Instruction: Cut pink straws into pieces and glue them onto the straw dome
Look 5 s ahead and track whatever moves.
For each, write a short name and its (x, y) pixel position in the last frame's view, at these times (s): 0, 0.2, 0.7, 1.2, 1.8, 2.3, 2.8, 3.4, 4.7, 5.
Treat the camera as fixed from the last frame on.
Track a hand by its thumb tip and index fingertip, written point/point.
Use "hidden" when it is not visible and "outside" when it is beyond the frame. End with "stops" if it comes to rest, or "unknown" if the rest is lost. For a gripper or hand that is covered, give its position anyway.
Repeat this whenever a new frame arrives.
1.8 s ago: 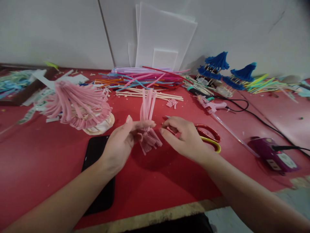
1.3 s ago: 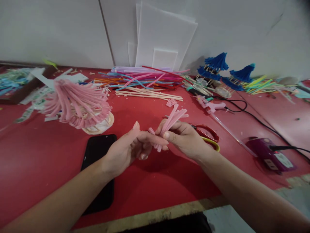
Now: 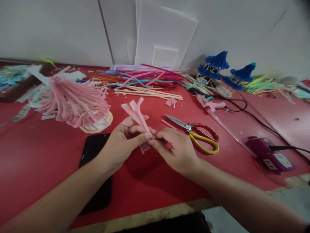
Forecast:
bunch of pink straws: (142, 123) (146, 121) (142, 120) (144, 119) (135, 116) (148, 123) (145, 121) (147, 123) (148, 123) (153, 130)
single pink straw: (169, 124) (169, 124) (169, 124) (169, 124) (165, 126) (152, 128) hidden hidden hidden hidden
left hand: (154, 134)/(148, 119) (157, 136)/(146, 120) (154, 132)/(145, 120) (155, 132)/(143, 123) (147, 125)/(136, 118) (159, 136)/(147, 125) (154, 132)/(142, 122) (156, 136)/(144, 126) (157, 136)/(144, 130) (161, 145)/(151, 137)
right hand: (150, 141)/(154, 145) (153, 141)/(157, 149) (153, 142)/(151, 142) (154, 139)/(151, 140) (170, 126)/(170, 129) (156, 134)/(157, 137) (156, 139)/(153, 137) (158, 141)/(156, 142) (152, 143)/(152, 136) (158, 139)/(156, 132)

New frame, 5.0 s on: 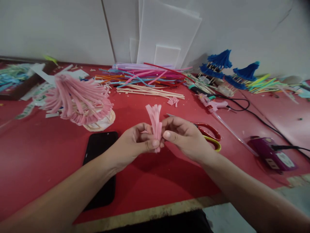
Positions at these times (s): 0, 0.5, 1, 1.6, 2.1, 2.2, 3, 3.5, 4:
bunch of pink straws: (156, 128) (163, 136) (162, 132) (147, 123) stops
red and yellow scissors: (199, 131) (199, 131) (199, 131) (199, 131) (199, 131) (199, 131) (199, 131) (199, 131) (192, 130)
left hand: (164, 143)/(154, 135) (168, 154)/(161, 147) (163, 143)/(161, 151) (156, 128)/(151, 134) (156, 129)/(152, 131) (156, 130)/(153, 132) (155, 130)/(151, 116) (157, 133)/(142, 100) (158, 135)/(148, 104)
right hand: (162, 137)/(159, 130) (160, 140)/(158, 141) (158, 135)/(161, 139) (155, 143)/(152, 140) (154, 137)/(154, 148) (153, 139)/(156, 153) (149, 141)/(155, 153) (149, 145)/(158, 158) (183, 135)/(179, 133)

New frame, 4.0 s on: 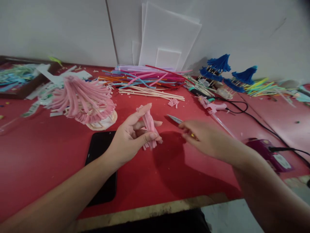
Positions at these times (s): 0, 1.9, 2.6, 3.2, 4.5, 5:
bunch of pink straws: (150, 125) (163, 149) (161, 146) (151, 127) (159, 132) (159, 132)
red and yellow scissors: (191, 131) (200, 155) (203, 148) (197, 128) stops
pink hot glue gun: (209, 106) (209, 106) (209, 106) (209, 106) (209, 106) (218, 98)
left hand: (159, 134)/(149, 104) (169, 165)/(175, 127) (168, 157)/(168, 119) (161, 138)/(149, 105) (115, 113)/(105, 101) unknown
right hand: (183, 135)/(179, 134) (214, 172)/(213, 167) (197, 162)/(213, 154) (199, 131)/(196, 128) (206, 107)/(200, 109) (214, 99)/(213, 95)

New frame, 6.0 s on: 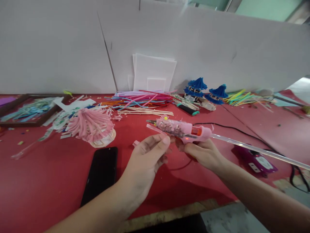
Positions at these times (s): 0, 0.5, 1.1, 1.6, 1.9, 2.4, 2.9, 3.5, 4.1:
pink hot glue gun: (184, 131) (188, 132) (186, 134) (178, 134) (177, 133) (176, 134) (177, 133) (174, 136) (173, 137)
short pink straw piece: (155, 129) (157, 132) (155, 128) (150, 130) (149, 129) (149, 129) (145, 128) stops
left hand: (172, 136)/(167, 139) (168, 136)/(165, 141) (171, 136)/(165, 139) (163, 137)/(156, 137) (163, 135)/(155, 136) (162, 134)/(157, 138) (157, 132)/(154, 137) stops
right hand: (182, 147)/(181, 148) (183, 147)/(183, 148) (182, 155)/(188, 162) (174, 155)/(177, 161) (173, 154)/(175, 160) (172, 154)/(176, 160) (172, 152)/(176, 159) (170, 152)/(170, 153) (170, 152)/(165, 153)

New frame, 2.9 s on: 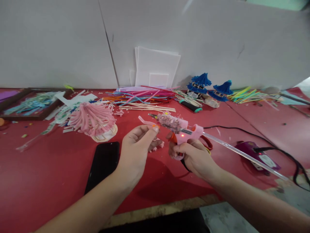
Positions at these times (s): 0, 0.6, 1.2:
right hand: (174, 147)/(177, 154) (172, 147)/(172, 148) (171, 148)/(166, 148)

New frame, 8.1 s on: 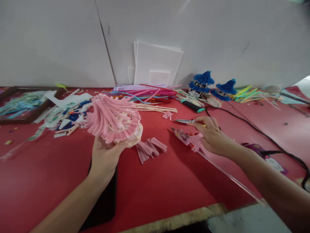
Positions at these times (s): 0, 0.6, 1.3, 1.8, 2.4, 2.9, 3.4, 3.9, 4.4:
red and yellow scissors: (195, 122) (201, 125) stops
pink straw dome pavilion: (114, 120) (113, 122) (126, 141) (134, 153) (142, 150) stops
short pink straw piece: hidden (157, 136) (175, 115) (169, 120) (156, 127) (153, 124) (156, 141) (155, 149) (153, 144)
left hand: (131, 137)/(115, 125) (130, 135)/(114, 137) unknown
right hand: (201, 135)/(187, 127) (164, 139)/(161, 139) (174, 121)/(170, 120) (171, 127)/(171, 124) (170, 135)/(166, 135) (167, 124)/(167, 121) (155, 150)/(161, 150) (170, 154)/(166, 164) (163, 154)/(161, 157)

